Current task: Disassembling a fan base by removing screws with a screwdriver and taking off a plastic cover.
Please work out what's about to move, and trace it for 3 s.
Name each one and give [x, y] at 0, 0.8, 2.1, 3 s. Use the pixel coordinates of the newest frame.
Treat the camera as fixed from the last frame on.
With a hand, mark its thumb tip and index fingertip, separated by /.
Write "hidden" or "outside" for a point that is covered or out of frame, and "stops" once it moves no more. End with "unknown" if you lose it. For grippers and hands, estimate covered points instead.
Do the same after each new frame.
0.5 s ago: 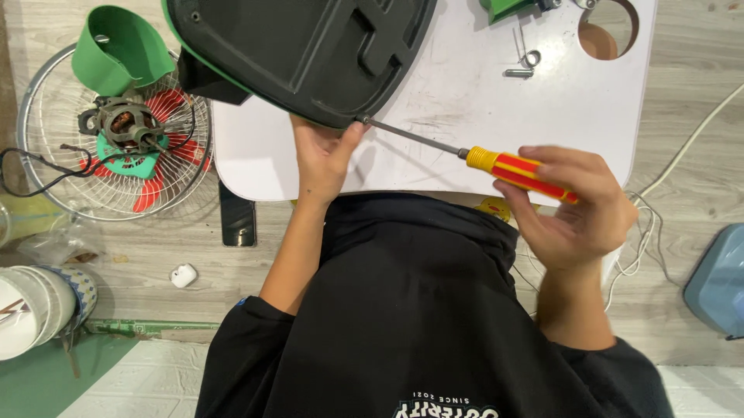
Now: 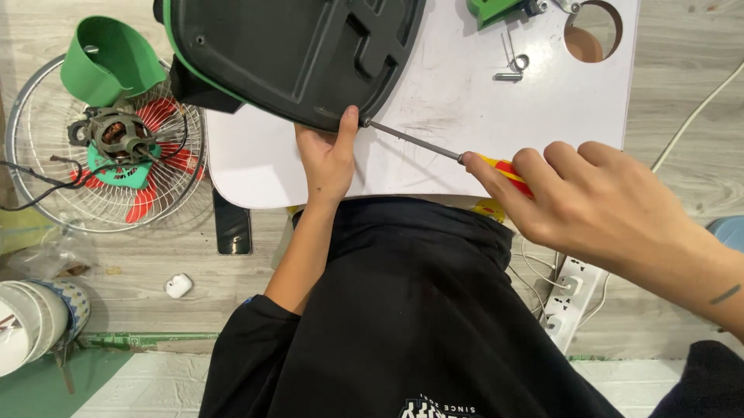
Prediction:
left hand: [350, 109]/[330, 87] [356, 110]/[351, 96] [344, 90]/[317, 72] [346, 88]/[323, 69]
right hand: [507, 170]/[474, 153] [517, 184]/[506, 151] [533, 177]/[509, 153] [517, 170]/[488, 158]

